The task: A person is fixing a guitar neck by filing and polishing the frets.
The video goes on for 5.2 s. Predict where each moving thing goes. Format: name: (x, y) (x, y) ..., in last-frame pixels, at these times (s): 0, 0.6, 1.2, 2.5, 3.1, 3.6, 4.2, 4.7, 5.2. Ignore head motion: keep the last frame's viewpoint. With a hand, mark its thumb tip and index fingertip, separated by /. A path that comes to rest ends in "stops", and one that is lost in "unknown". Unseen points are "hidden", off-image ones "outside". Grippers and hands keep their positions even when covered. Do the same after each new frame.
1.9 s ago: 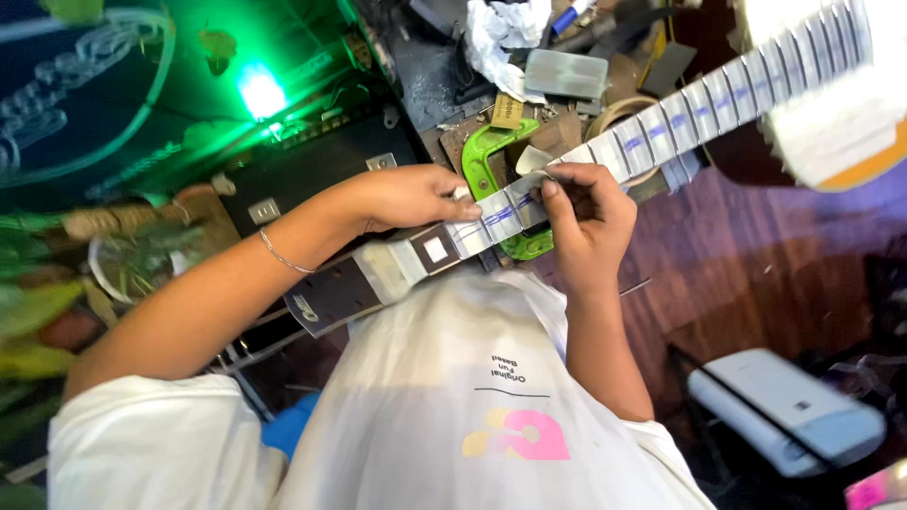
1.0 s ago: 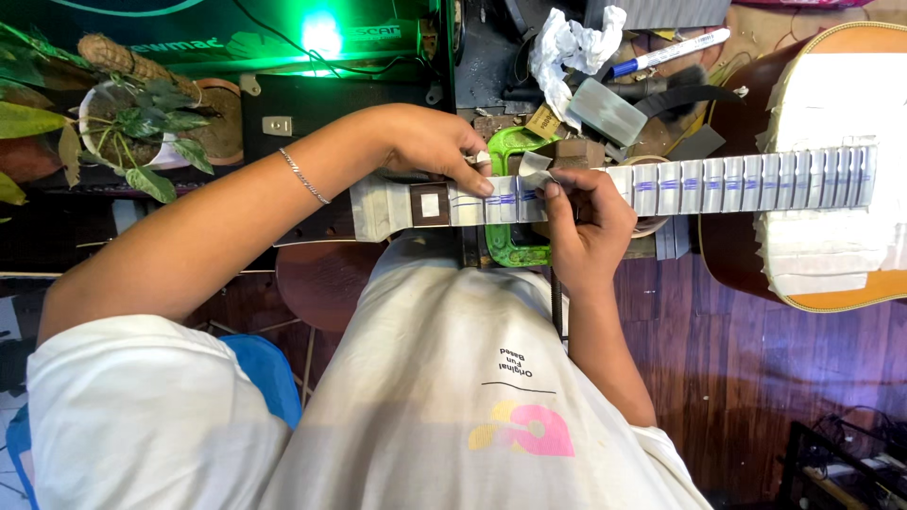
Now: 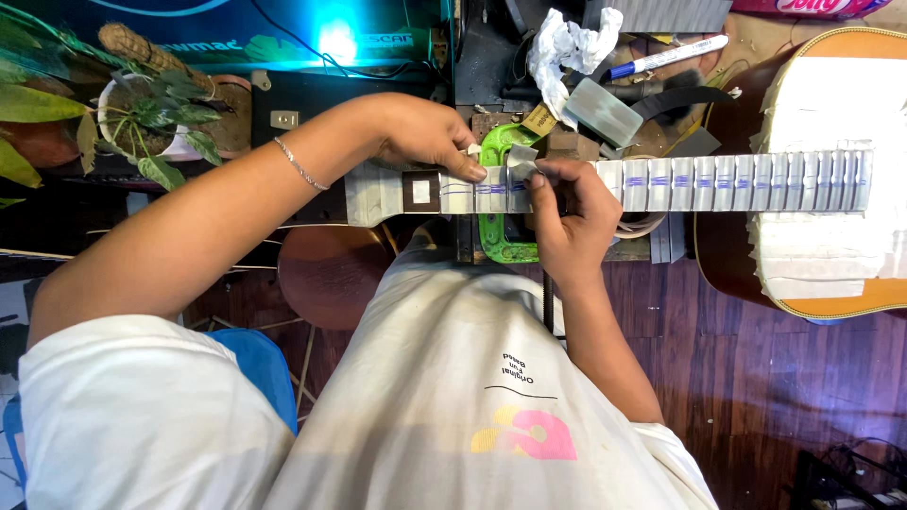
crumpled masking tape wad: (471, 149) (469, 148) (459, 137) (452, 143) (456, 145) (445, 126) (431, 128) (454, 163) (455, 156)
left hand: (478, 181)/(473, 187) (483, 179)/(469, 179) (464, 164)/(473, 168) (461, 162)/(456, 177) (465, 166)/(461, 177) (458, 141)/(452, 163) (452, 137)/(448, 155) (455, 167)/(453, 165) (461, 162)/(463, 162)

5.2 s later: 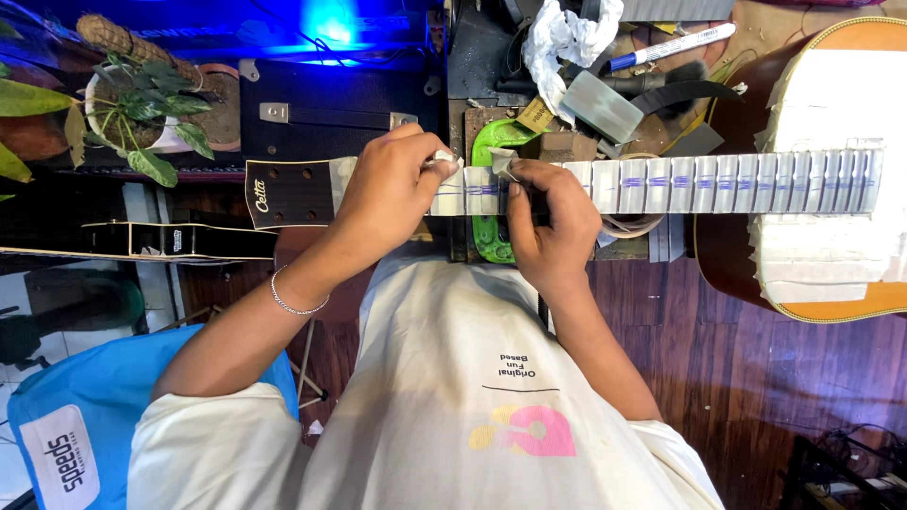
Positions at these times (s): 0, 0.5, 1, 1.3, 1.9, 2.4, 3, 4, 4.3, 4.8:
small grey sandpaper piece: (503, 163) (507, 162) (505, 162) (505, 161) (505, 170) (504, 169) (509, 168) (538, 160) hidden hidden
crumpled masking tape wad: (441, 157) (438, 176) (434, 271) (437, 300) (415, 234) (416, 230) (452, 234) (428, 93) (445, 80) hidden
masking tape strip with thin pen lines: (449, 193) (455, 197) (448, 220) (451, 234) (443, 275) (451, 279) hidden (458, 162) (459, 150) hidden
left hand: (447, 164)/(449, 164) (454, 182)/(457, 182) (460, 241)/(460, 241) (460, 266)/(465, 266) (451, 227)/(444, 245) (463, 219)/(461, 227) (453, 218)/(461, 217) (461, 98)/(478, 105) (471, 90)/(485, 101) (371, 83)/(383, 140)
right hand: (519, 182)/(515, 174) (522, 182)/(517, 174) (525, 176)/(520, 168) (526, 171)/(522, 166) (531, 180)/(529, 174) (529, 180)/(528, 174) (536, 180)/(534, 174) (552, 188)/(554, 175) (471, 194)/(459, 175) (463, 135)/(454, 143)

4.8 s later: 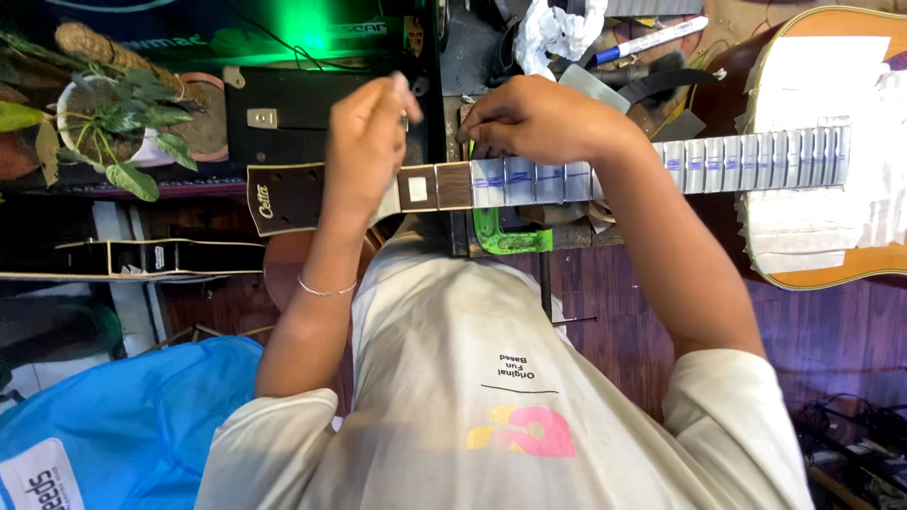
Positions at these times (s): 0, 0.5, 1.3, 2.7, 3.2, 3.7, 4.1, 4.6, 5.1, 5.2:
left hand: (389, 77)/(399, 134) (407, 99)/(433, 93) (406, 106)/(427, 102) (405, 104)/(427, 100) (416, 100)/(434, 96) (494, 154)/(480, 164) (495, 118)/(485, 130) (496, 139)/(494, 144) stops
right hand: (474, 127)/(463, 136) (448, 133)/(452, 150) (481, 150)/(455, 146) (479, 156)/(475, 140) (487, 129)/(490, 111) (540, 84)/(546, 79) stops

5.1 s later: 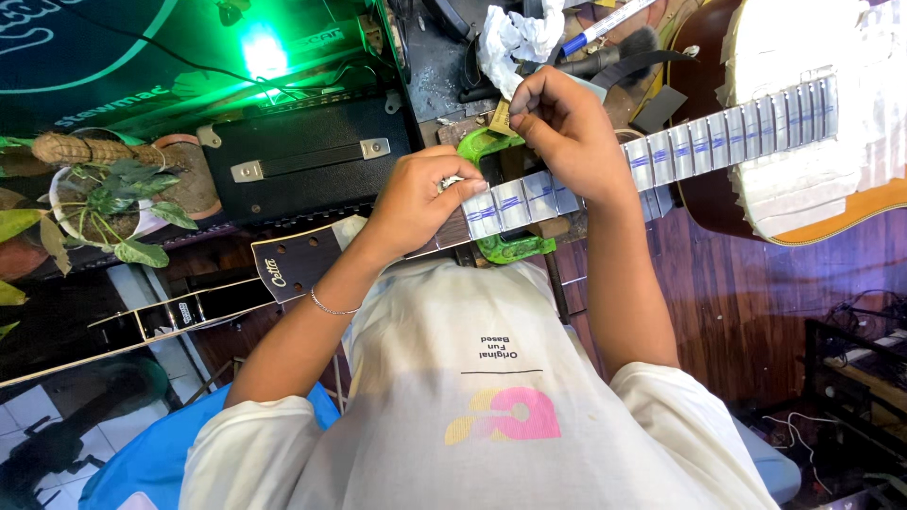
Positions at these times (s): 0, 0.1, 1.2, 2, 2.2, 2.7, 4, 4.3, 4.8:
crumpled masking tape wad: (449, 181) (449, 183) (448, 216) hidden hidden hidden (488, 152) (486, 152) (480, 150)
masking tape strip with blue marks: (480, 214) (480, 215) (487, 221) (494, 254) (493, 252) (515, 288) hidden hidden hidden
left hand: (483, 182)/(482, 187) (483, 182)/(482, 187) (483, 209)/(478, 212) (501, 283)/(492, 288) (502, 281)/(488, 290) (518, 300)/(509, 303) (511, 178)/(492, 183) (506, 181)/(493, 184) (496, 163)/(494, 174)
right hand: (518, 117)/(518, 116) (518, 118)/(518, 116) (531, 128)/(528, 126) (526, 142)/(521, 135) (525, 141)/(520, 134) (525, 140)/(521, 136) (526, 269)/(515, 246) (524, 263)/(516, 241) (520, 265)/(510, 240)

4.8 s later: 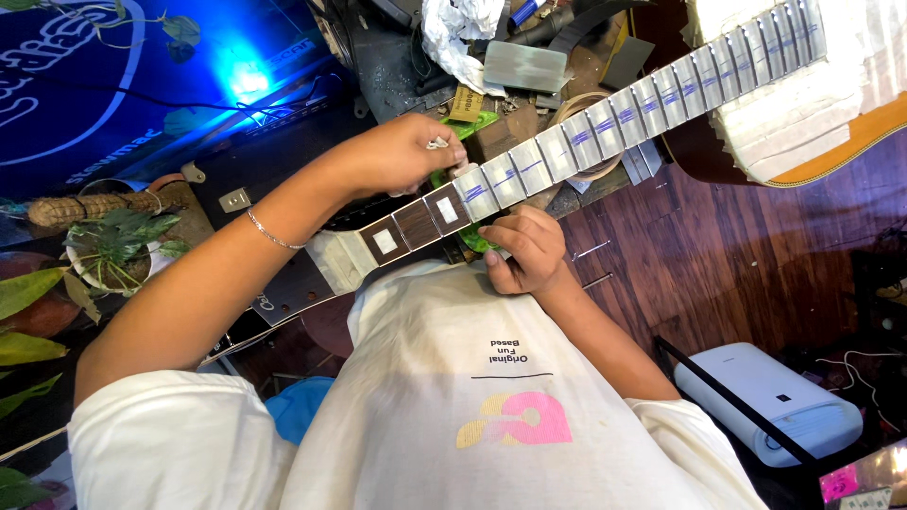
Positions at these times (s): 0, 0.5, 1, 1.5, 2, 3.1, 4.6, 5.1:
left hand: (455, 154)/(456, 165) (457, 169)/(460, 177) (452, 168)/(456, 182) (451, 176)/(458, 178) (454, 175)/(460, 184) (461, 160)/(453, 176) (456, 161)/(446, 171) (450, 147)/(450, 156)
right hand: (489, 256)/(478, 232) (488, 252)/(477, 228) (486, 256)/(477, 232) (520, 227)/(510, 208) (517, 229)/(508, 208) (505, 229)/(509, 208) stops

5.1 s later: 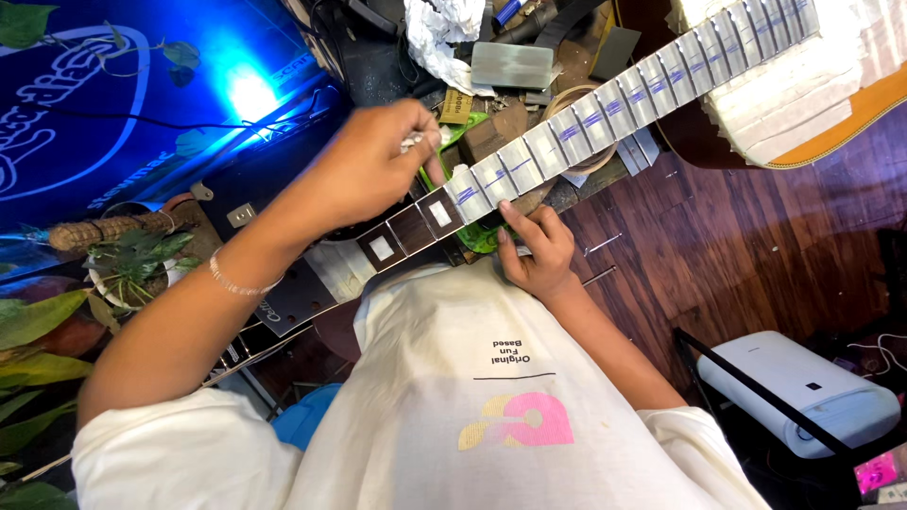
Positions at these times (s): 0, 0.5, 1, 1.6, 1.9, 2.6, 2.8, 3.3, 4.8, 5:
crumpled masking tape wad: (412, 140) (430, 150) (430, 153) (430, 158) (422, 178) (440, 222) (460, 256) (478, 294) (431, 304) (430, 303)
masking tape strip with blue marks: (466, 194) (466, 195) (468, 196) (469, 198) (474, 200) (473, 201) (477, 215) (490, 240) hidden hidden
left hand: (435, 153)/(437, 161) (455, 170)/(456, 145) (457, 169)/(444, 147) (455, 172)/(441, 154) (458, 189)/(432, 178) (460, 210)/(444, 195) (475, 229)/(465, 248) (500, 261)/(488, 290) (450, 272)/(439, 286) (449, 273)/(438, 286)
right hand: (503, 234)/(501, 210) (502, 231)/(501, 205) (502, 234)/(501, 207) (503, 234)/(502, 208) (506, 232)/(503, 206) (506, 233)/(505, 206) (505, 235)/(505, 208) (504, 240)/(504, 207) (485, 218)/(495, 207) (490, 196)/(497, 187)

